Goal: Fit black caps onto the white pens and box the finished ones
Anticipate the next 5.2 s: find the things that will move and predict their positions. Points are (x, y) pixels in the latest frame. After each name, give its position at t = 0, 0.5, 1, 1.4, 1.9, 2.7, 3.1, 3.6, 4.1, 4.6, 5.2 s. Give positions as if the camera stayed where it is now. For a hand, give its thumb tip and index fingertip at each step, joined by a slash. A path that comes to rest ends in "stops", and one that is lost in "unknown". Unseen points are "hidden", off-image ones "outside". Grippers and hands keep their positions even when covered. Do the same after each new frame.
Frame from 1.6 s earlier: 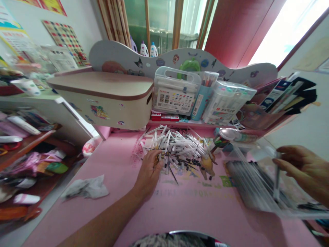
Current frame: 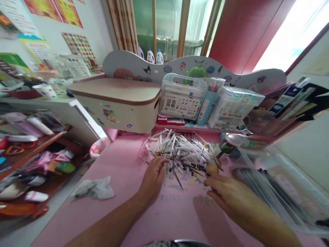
white pen: hidden hidden hidden (162, 170) (165, 169) (175, 174) (177, 177) (168, 177) (158, 186) (160, 187) (174, 173)
thin black ink refill: hidden hidden hidden hidden hidden (196, 157) (191, 163) hidden hidden hidden hidden
left hand: (164, 165)/(170, 163) (164, 166)/(169, 164) (171, 170)/(174, 163) (161, 160)/(164, 162) (165, 162)/(167, 165) (178, 179)/(182, 177) (181, 182)/(184, 181) (169, 173)/(171, 169) (166, 168)/(171, 156) (171, 173)/(175, 166) (176, 180)/(177, 171)
right hand: (210, 188)/(205, 190) (192, 165)/(188, 157) (189, 163)/(184, 159) (181, 171)/(177, 165) (177, 171)/(173, 164) (189, 163)/(191, 161) (183, 170)/(186, 167) (187, 167)/(184, 166) (176, 170)/(174, 170) (180, 169)/(175, 168) (184, 169)/(182, 167)

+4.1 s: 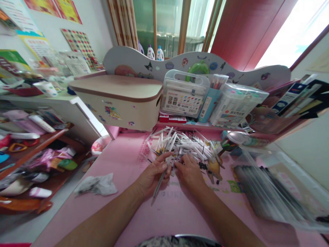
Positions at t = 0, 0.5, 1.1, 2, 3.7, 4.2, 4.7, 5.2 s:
white pen: (160, 183) (162, 184) (176, 170) (178, 173) (178, 177) (178, 176) (179, 176) (177, 173)
left hand: (168, 165)/(172, 154) (173, 170)/(177, 164) (178, 177)/(179, 168) (179, 180)/(180, 172) (181, 184)/(183, 178) (181, 184)/(184, 178) (181, 185)/(185, 179) (176, 178)/(178, 170)
right hand: (177, 168)/(175, 168) (182, 166)/(177, 166) (186, 167)/(184, 165) (184, 169)/(183, 167) unknown

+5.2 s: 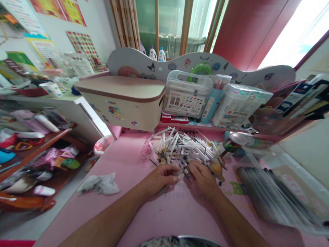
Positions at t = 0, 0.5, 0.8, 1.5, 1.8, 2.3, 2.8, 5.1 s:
white pen: (179, 174) (162, 169) (162, 169) (168, 164) (171, 162) (174, 163) (175, 164) (280, 181)
left hand: (178, 179)/(180, 170) (167, 161)/(169, 155) (167, 161)/(169, 156) (166, 158)/(165, 158) (162, 154)/(165, 157) (166, 158)/(168, 158) (170, 160)/(170, 160) (174, 168)/(174, 159)
right hand: (188, 164)/(191, 175) (190, 169)/(186, 170) (187, 170)/(182, 168) (190, 168)/(188, 165) (191, 165)/(193, 165) (187, 167)/(189, 167) (187, 167)/(190, 168) (287, 189)/(289, 192)

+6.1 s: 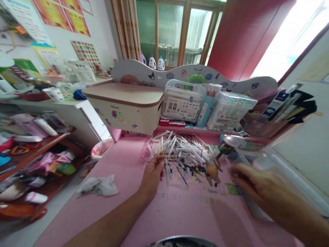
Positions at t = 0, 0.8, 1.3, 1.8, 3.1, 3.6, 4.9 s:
white pen: hidden (166, 168) (165, 165) (150, 158) (153, 164) (175, 171) (165, 176)
thin black ink refill: hidden hidden hidden hidden (178, 161) (191, 157) hidden
left hand: (165, 161)/(164, 159) (164, 160)/(163, 159) (163, 161)/(162, 159) (152, 151)/(154, 157) (157, 155)/(159, 152) (179, 175)/(181, 170) (169, 166)/(166, 152)
right hand: (234, 173)/(230, 177) (170, 180)/(168, 180) (176, 174)/(172, 171) (168, 177)/(163, 175) (180, 172)/(179, 173) (186, 159)/(186, 160) (183, 167)/(178, 165)

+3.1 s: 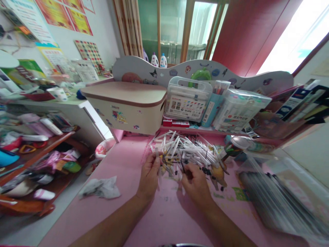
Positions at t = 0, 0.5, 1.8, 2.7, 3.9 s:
white pen: (156, 167) (178, 174) (168, 180) (178, 174) (181, 175)
thin black ink refill: (182, 163) (196, 160) hidden hidden hidden
left hand: (160, 157)/(162, 153) (183, 179)/(186, 173) (172, 169)/(169, 154) (182, 179)/(182, 176) (183, 182)/(184, 180)
right hand: (184, 175)/(183, 176) (191, 163)/(191, 163) (187, 169)/(182, 166) (187, 167)/(182, 165) (186, 169)/(183, 171)

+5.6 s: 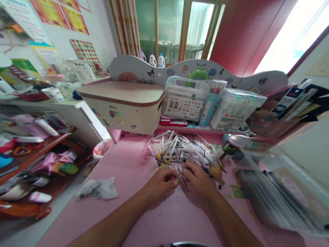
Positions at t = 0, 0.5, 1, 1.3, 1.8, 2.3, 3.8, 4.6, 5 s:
white pen: (179, 176) (179, 178) (178, 176) (162, 168) (163, 165) (166, 163) (172, 170) (290, 170) (281, 183)
left hand: (182, 184)/(180, 182) (182, 184)/(181, 182) (180, 181)/(178, 178) (166, 159)/(164, 165) (159, 155)/(159, 159) (160, 155)/(158, 158) (174, 168)/(173, 169) (172, 167)/(172, 168) (171, 167)/(172, 168)
right hand: (182, 174)/(182, 178) (180, 179)/(181, 181) (183, 167)/(185, 179) (178, 178)/(181, 180) (182, 176)/(183, 176) (181, 174)/(180, 172) (177, 178)/(176, 178) (300, 181)/(295, 176) (291, 194)/(295, 200)

